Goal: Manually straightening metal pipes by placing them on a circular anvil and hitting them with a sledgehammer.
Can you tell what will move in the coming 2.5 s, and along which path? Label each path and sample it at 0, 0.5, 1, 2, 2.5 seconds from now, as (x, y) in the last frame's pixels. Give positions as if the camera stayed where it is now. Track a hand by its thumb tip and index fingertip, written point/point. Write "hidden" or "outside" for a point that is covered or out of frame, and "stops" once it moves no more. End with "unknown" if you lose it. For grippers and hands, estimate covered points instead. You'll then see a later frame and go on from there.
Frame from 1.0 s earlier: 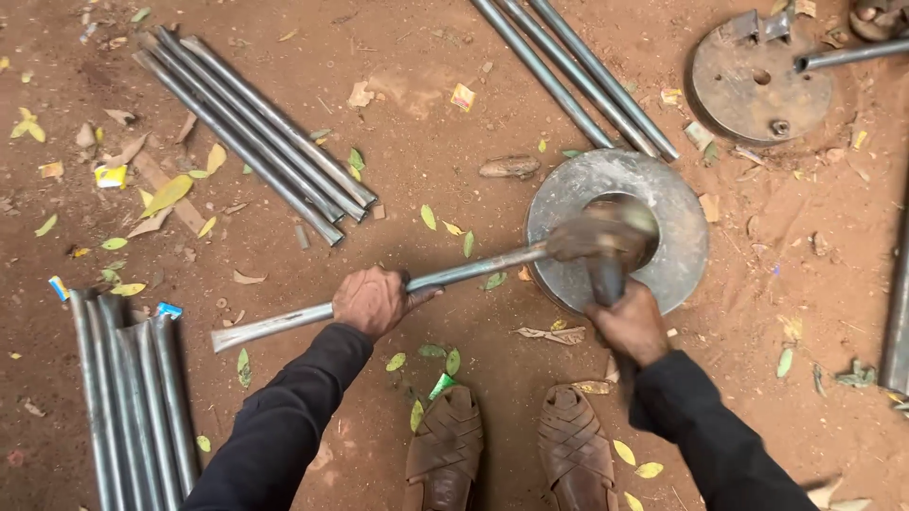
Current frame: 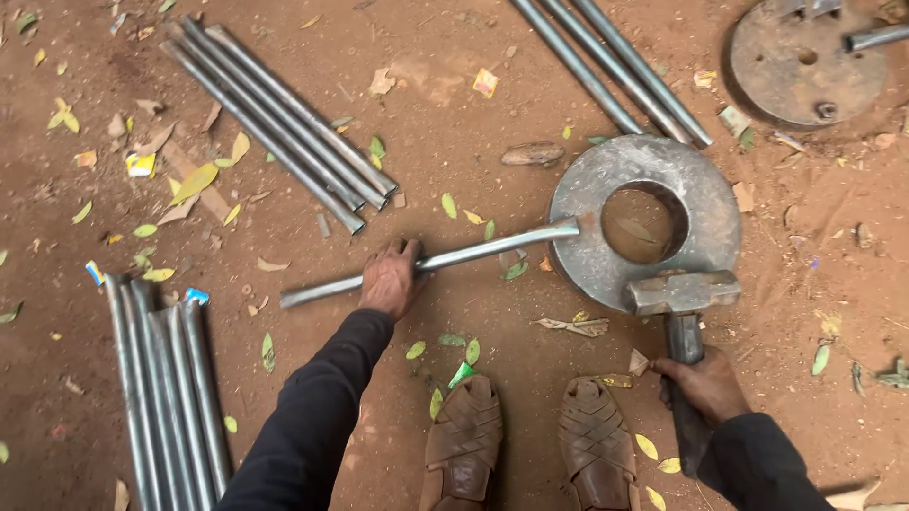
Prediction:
metal pipe with flattened ends: (430, 263) (449, 240) (448, 245) (437, 256) (456, 253)
sledgehammer with dark handle: (685, 324) (696, 298) (708, 303) (697, 312) hidden
left hand: (429, 274)/(418, 251) (433, 275)/(415, 235) (437, 293)/(423, 255) (411, 295)/(387, 265) (428, 273)/(409, 247)
right hand: (654, 361)/(663, 368) (661, 340)/(672, 356) (677, 345)/(682, 360) (664, 358)/(677, 366) unknown

